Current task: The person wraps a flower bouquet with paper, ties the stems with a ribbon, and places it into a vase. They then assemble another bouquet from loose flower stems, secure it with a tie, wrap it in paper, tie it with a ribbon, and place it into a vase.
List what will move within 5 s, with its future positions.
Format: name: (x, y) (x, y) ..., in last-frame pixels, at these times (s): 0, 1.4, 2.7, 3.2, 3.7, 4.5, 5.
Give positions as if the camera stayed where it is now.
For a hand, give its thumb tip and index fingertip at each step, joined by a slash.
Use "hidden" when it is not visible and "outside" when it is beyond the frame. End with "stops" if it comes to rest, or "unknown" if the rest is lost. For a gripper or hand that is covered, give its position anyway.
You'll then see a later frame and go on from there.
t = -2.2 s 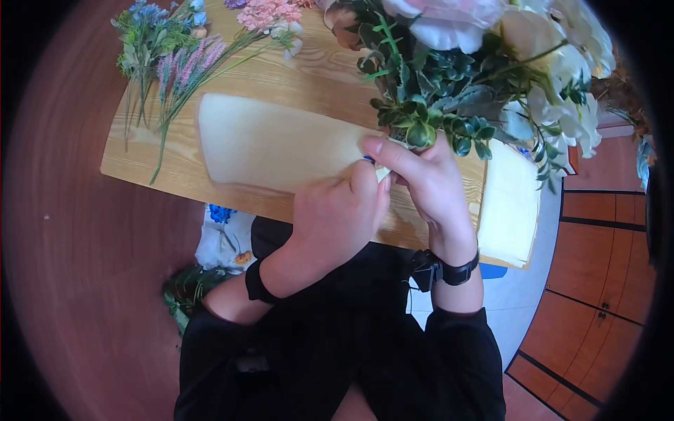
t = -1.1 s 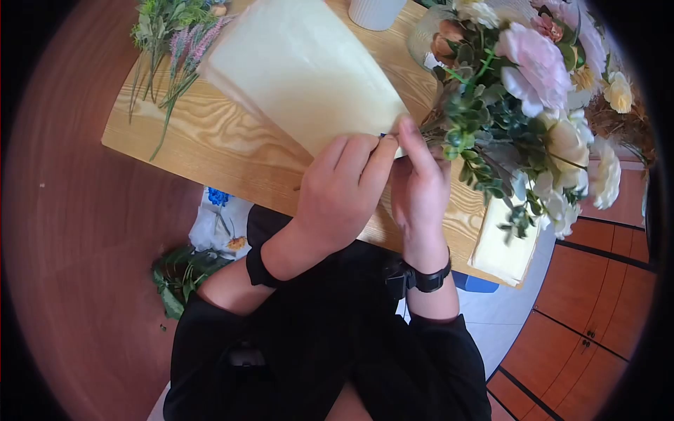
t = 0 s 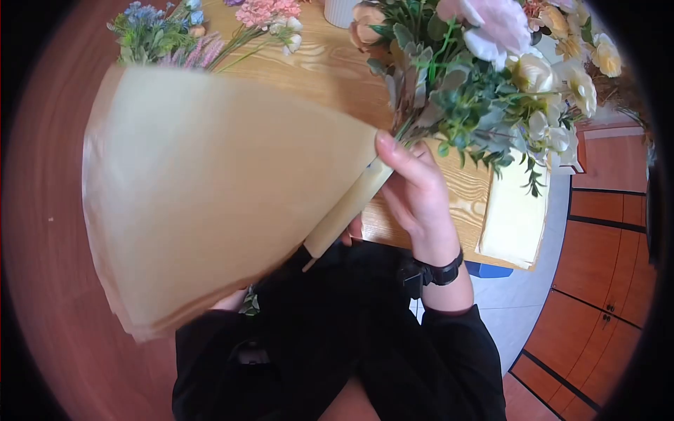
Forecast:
mixed flower bouquet: (458, 74) (418, 60) (375, 45) (309, 31) (303, 40) (343, 50) (369, 33)
cream wrapping paper sheet: (226, 189) (436, 289) (276, 285) (415, 188) (402, 170) (390, 165) (417, 119)
left hand: (220, 230)/(236, 218) (378, 184)/(403, 214) (326, 166)/(357, 193) (304, 121)/(336, 123) (296, 137)/(340, 130) (329, 142)/(350, 159) (362, 135)/(378, 145)
right hand: (388, 133)/(365, 163) (396, 131)/(325, 124) (358, 159)/(346, 137) (478, 245)/(505, 202) (499, 150)/(487, 170) (457, 132)/(458, 145) (378, 189)/(385, 138)

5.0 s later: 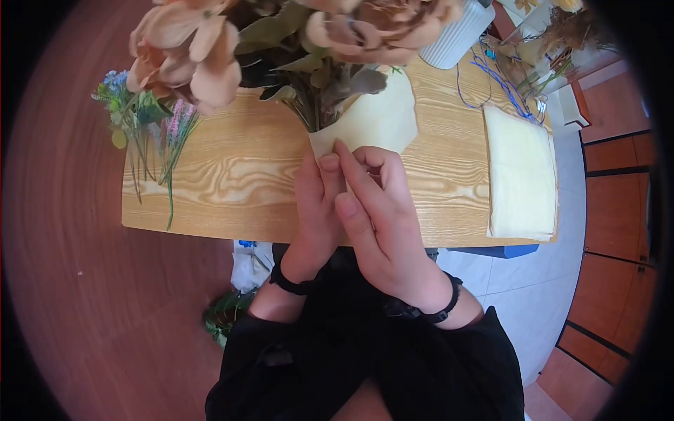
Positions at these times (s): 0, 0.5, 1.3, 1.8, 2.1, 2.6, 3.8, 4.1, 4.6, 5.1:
mixed flower bouquet: (305, 58) (372, 53) (508, 102) (501, 110) (498, 116) (501, 109) (450, 92) (381, 88) (344, 90) (333, 99)
cream wrapping paper sheet: (374, 124) (361, 145) (355, 110) (344, 110) (343, 111) (340, 123) (296, 146) (264, 176) (257, 220) (267, 215)
left hand: (327, 153)/(352, 156) (380, 165)/(363, 157) (401, 191)/(390, 176) (391, 178)/(387, 176) (392, 177)/(389, 177) (293, 170)/(315, 151) (354, 203)/(356, 179) (320, 210)/(312, 188) (329, 215)/(332, 187) (310, 169)/(351, 188)
right hand: (343, 201)/(341, 153) (372, 177)/(370, 147) (417, 163)/(423, 165) (412, 154)/(412, 159) (414, 151)/(418, 149) (436, 145)/(428, 140) (395, 141)/(392, 143) (345, 144)/(345, 152) (331, 148)/(324, 148) (327, 167)/(318, 160)

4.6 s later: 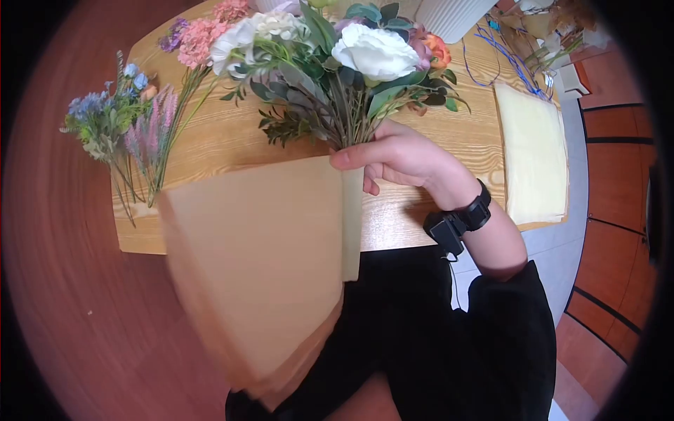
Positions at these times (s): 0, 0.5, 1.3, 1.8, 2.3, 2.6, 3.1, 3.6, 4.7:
mixed flower bouquet: (348, 84) (333, 94) (323, 98) (315, 101) (312, 103) (323, 106) (339, 116) (343, 111) (348, 108)
cream wrapping paper sheet: (263, 258) (273, 246) (269, 259) (399, 233) (394, 211) (383, 210) (377, 224) (388, 219) (393, 223)
left hand: (349, 252)/(343, 203) (315, 186)/(366, 204) (322, 188)/(359, 197) (326, 173)/(377, 170) (331, 177)/(359, 173) (332, 177)/(367, 174) (349, 175)/(375, 167) (360, 181)/(375, 167) (361, 172)/(382, 169)
right hand: (338, 157)/(328, 155) (335, 178)/(322, 169) (332, 173)/(345, 175) (451, 279)/(529, 126) (459, 195)/(443, 188) (439, 192)/(428, 181) (383, 171)/(386, 155) (372, 161)/(378, 167) (378, 159)/(388, 160)

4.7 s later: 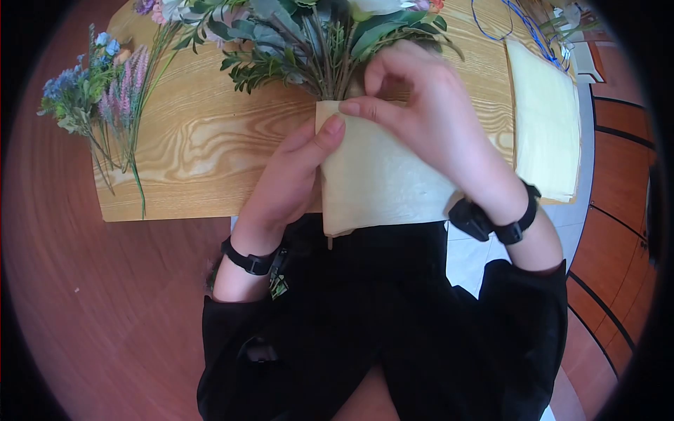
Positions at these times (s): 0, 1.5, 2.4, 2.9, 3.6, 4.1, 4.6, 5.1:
mixed flower bouquet: (321, 40) (408, 11) (339, 41) (302, 52) (301, 39) (306, 40) (328, 45) (313, 44)
cream wrapping paper sheet: (377, 179) (356, 229) (286, 211) (340, 205) (377, 169) (271, 205) (279, 210) (276, 205)
left hand: (337, 115)/(367, 114) (314, 105)/(325, 98) (266, 107)/(331, 119) (293, 131)/(352, 149) (360, 220)/(382, 216) (299, 163)/(362, 157) (301, 132)/(347, 162) (295, 130)/(336, 149)
right hand: (359, 99)/(373, 101) (412, 111)/(447, 138) (338, 126)/(356, 142) (322, 133)/(355, 148) (321, 104)/(338, 128) (322, 127)/(346, 145) (318, 135)/(343, 147) (315, 142)/(338, 143)

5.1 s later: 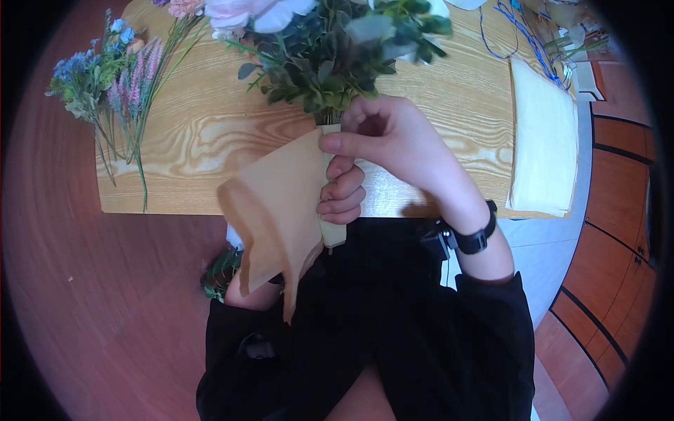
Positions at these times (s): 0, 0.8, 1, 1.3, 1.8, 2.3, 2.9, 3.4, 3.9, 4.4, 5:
mixed flower bouquet: (332, 53) (341, 58) (338, 56) (330, 55) (317, 56) (300, 50) (296, 46) (279, 39) (311, 34) (344, 23) (341, 36)
cream wrapping paper sheet: (284, 205) (380, 209) (381, 203) (379, 197) (365, 181) (356, 173) (394, 147) (368, 122) (375, 113) (369, 167) (353, 170)
left hand: (307, 134)/(347, 155) (336, 128)/(386, 139) (335, 128)/(384, 137) (328, 128)/(361, 133) (326, 128)/(347, 130) (329, 126)/(339, 122) (335, 115)/(350, 110) (331, 103)/(348, 119) (354, 107)/(332, 141) (347, 122)/(334, 117) (329, 135)/(344, 130)
right hand: (328, 147)/(349, 149) (402, 242)/(395, 182) (418, 201)/(412, 185) (423, 183)/(414, 169) (404, 159)/(400, 147) (396, 150)/(389, 131) (309, 200)/(353, 115) (355, 174)/(358, 106) (357, 149)/(364, 124) (378, 116)/(367, 105) (367, 125)/(352, 115)

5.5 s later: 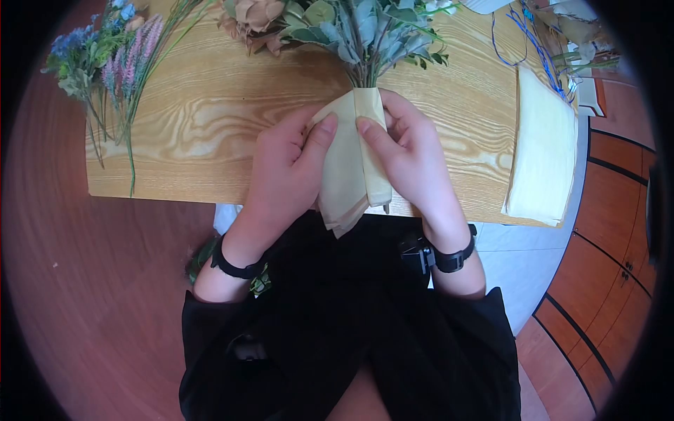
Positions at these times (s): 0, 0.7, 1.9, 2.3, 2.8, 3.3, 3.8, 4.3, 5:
mixed flower bouquet: (353, 29) (361, 26) (345, 30) (345, 32) (353, 38) (361, 43) (352, 36) stops
cream wrapping paper sheet: (350, 163) (337, 153) (298, 149) (302, 148) (301, 153) (321, 162) (298, 151) (327, 156) (313, 156)
left hand: (331, 119)/(334, 113) (340, 169)/(315, 133) (309, 168)/(363, 161) (321, 164)/(351, 160) (306, 165)/(346, 147) (325, 186)/(321, 162) (319, 172)/(318, 158) (334, 181)/(321, 163) (316, 183)/(307, 162)
right hand: (363, 124)/(358, 107) (369, 113)/(357, 103) (340, 119)/(326, 118) (330, 95)/(337, 120) (336, 98)/(365, 125) (342, 104)/(371, 121) (332, 95)/(356, 124) (331, 96)/(353, 116) (330, 98)/(330, 115)

